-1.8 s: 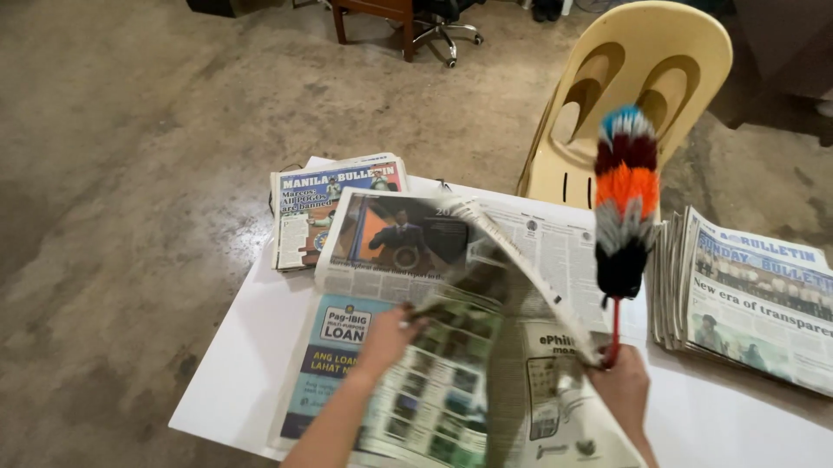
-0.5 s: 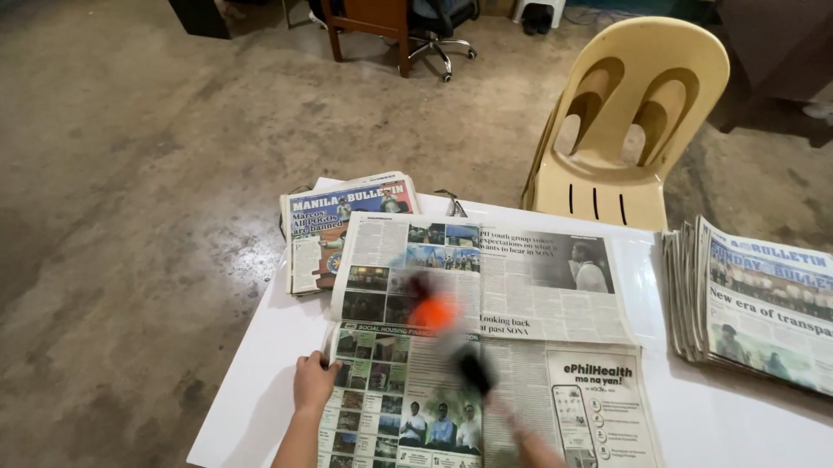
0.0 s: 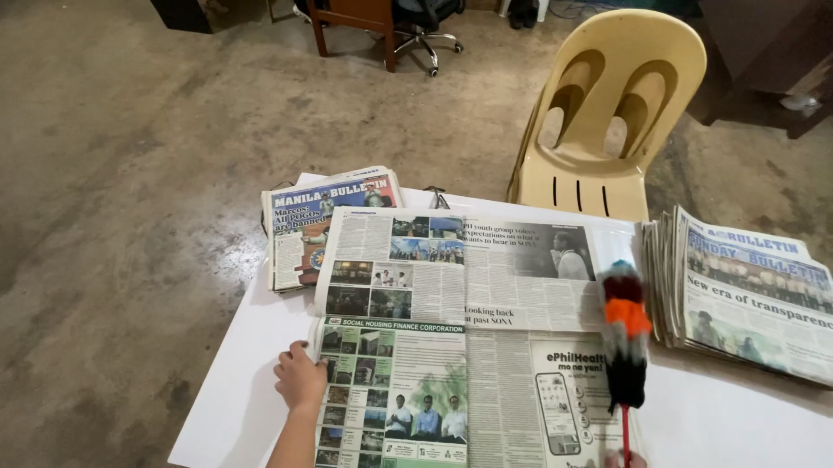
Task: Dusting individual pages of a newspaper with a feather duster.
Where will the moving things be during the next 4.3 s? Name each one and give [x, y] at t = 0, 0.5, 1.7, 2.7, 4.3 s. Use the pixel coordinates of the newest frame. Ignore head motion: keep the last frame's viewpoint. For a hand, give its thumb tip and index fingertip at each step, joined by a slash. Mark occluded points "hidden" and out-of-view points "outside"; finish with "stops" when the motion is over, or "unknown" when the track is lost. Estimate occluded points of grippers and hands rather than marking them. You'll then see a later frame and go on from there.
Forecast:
multicolored feather duster: hidden [609, 329] [379, 326] [571, 327] [552, 276]
left hand: [321, 361]/[304, 346] [397, 378]/[375, 349] [323, 374]/[315, 370] [313, 375]/[314, 376] [325, 350]/[318, 348]

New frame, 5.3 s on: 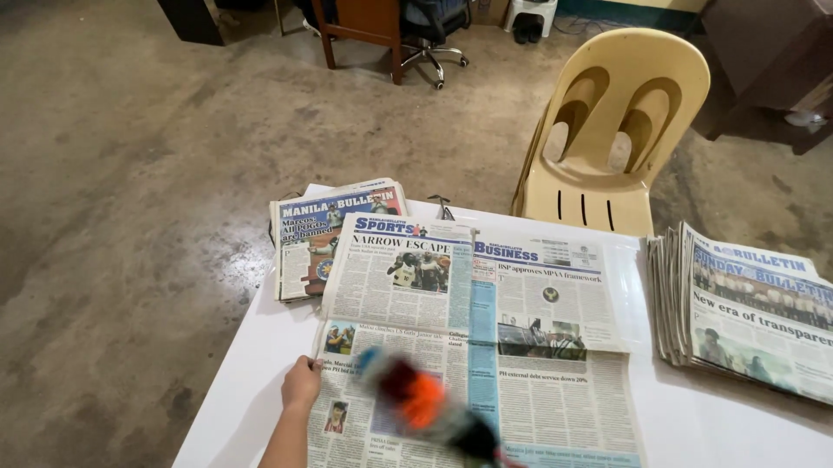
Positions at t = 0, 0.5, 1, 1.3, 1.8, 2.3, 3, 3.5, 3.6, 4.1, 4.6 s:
multicolored feather duster: hidden hidden [608, 345] [623, 331] [597, 320] [594, 318] [610, 299] [639, 273] [633, 273] [615, 267] [622, 261]
left hand: [316, 360]/[316, 369] [333, 372]/[306, 350] outside/[477, 420] outside/[479, 422] outside/[477, 422] [461, 458]/[470, 414] [488, 446]/[486, 415] [565, 403]/[550, 367] [567, 408]/[552, 361] [536, 395]/[537, 381] [558, 435]/[590, 381]

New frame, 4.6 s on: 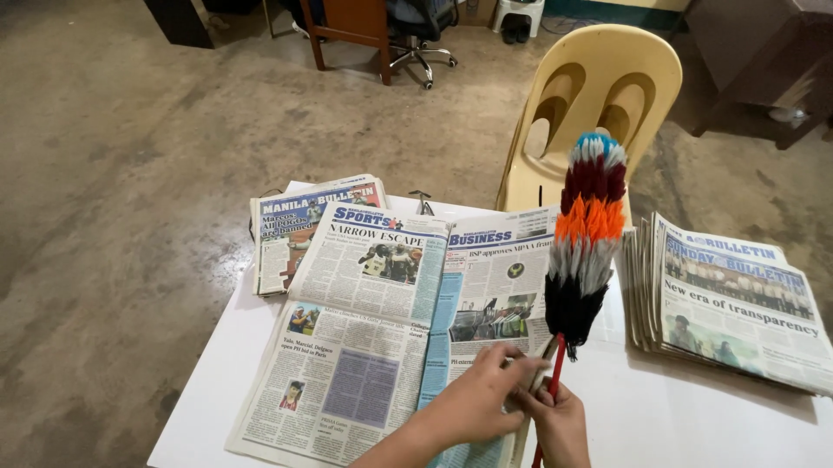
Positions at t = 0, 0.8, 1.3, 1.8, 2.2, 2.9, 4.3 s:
multicolored feather duster: [584, 250] [578, 250] [577, 250] [581, 255] [582, 257] [611, 252] [497, 268]
Manila Bulletin newspaper with 'Marcos delivers 3rd SONA today' headline: [431, 330] [428, 333] [429, 334] [428, 334] [428, 334] [428, 334] [451, 337]
left hand: [515, 416]/[546, 364] [494, 397]/[504, 348] [494, 394]/[472, 385] [489, 395]/[487, 397] [493, 402]/[493, 400] [485, 371]/[479, 374] [287, 394]/[289, 397]
right hand: [520, 395]/[519, 392] [507, 395]/[537, 407] [507, 387]/[519, 379] [509, 396]/[520, 380] [514, 391]/[528, 405] [538, 396]/[545, 390] [513, 375]/[509, 378]

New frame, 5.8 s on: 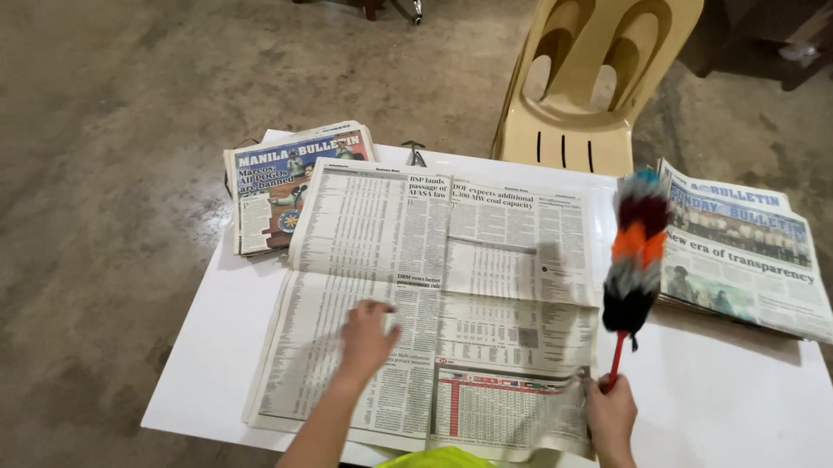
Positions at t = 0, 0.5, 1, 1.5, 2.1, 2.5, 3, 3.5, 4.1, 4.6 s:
multicolored feather duster: [635, 265] [600, 186] [628, 179] [589, 221] [431, 259] [480, 251] [593, 255] [461, 271] [468, 296] [624, 287]
left hand: [399, 326]/[393, 311] [527, 329]/[514, 294] [516, 346]/[508, 311] [388, 301]/[379, 307] [295, 328]/[271, 305] [285, 331]/[277, 303] [229, 312]/[264, 296] [274, 331]/[333, 308] [280, 333]/[334, 314] [449, 395]/[451, 347]
right hand: [592, 384]/[596, 388] [512, 358]/[526, 339] [516, 340]/[538, 342] [604, 348]/[623, 362] [505, 358]/[492, 331] [520, 365]/[517, 365] [585, 353]/[589, 344] [516, 373]/[512, 352] [538, 397]/[535, 372] [570, 385]/[591, 393]

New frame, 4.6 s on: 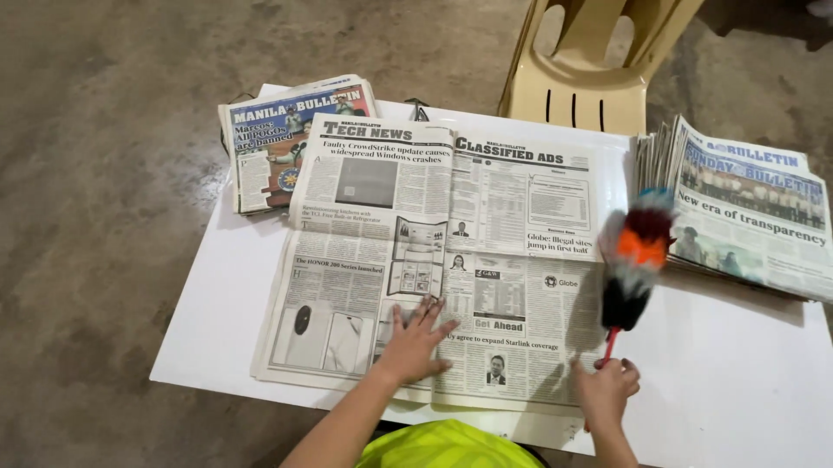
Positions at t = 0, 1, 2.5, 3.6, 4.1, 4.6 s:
multicolored feather duster: [635, 266] [594, 173] [602, 221] [588, 233] [612, 230] [573, 140]
left hand: [454, 364]/[458, 318] [536, 306]/[539, 283] [289, 312]/[284, 296] [324, 237]/[409, 224] [329, 236]/[414, 223] [522, 291]/[510, 263]
right hand: [574, 361]/[594, 369] [524, 333]/[540, 307] [581, 310]/[594, 295] [579, 339]/[592, 362] [605, 344]/[605, 360] [518, 304]/[517, 295]

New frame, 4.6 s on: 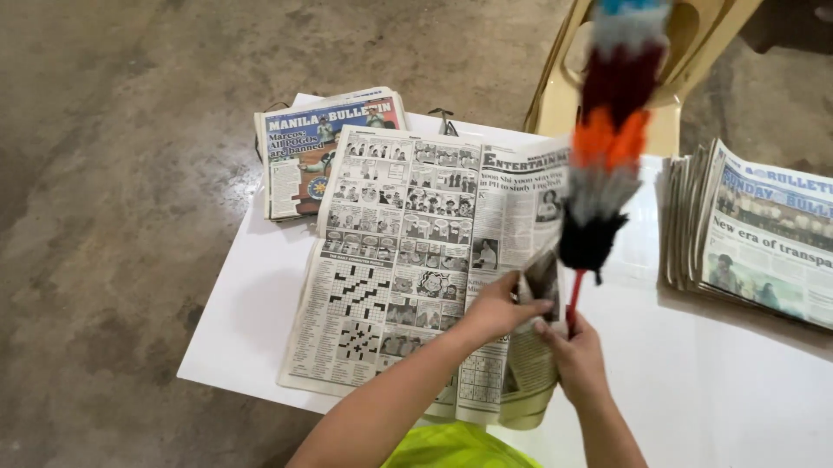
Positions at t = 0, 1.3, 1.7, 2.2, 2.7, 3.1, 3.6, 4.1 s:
multicolored feather duster: [605, 159] [642, 171] [404, 275] [474, 212] [628, 235] [509, 309] [604, 265] [748, 235]
Manila Bulletin newspaper with 'Marcos delivers 3rd SONA today' headline: [469, 269] [461, 272] [462, 269] [468, 272] [472, 271] [471, 277] [481, 284] [541, 276]
left hand: [548, 311]/[535, 281] [318, 299]/[304, 296] [306, 295]/[300, 297] [315, 296]/[309, 302] [344, 315]/[304, 306] [330, 310]/[323, 312] [447, 308]/[460, 289] [478, 341]/[483, 295]
right hand: [542, 323]/[540, 313] [616, 319]/[619, 309] [488, 346]/[482, 339] [519, 322]/[514, 321] [622, 348]/[628, 319] [573, 416]/[571, 388] [611, 380]/[609, 364] [698, 372]/[715, 358]

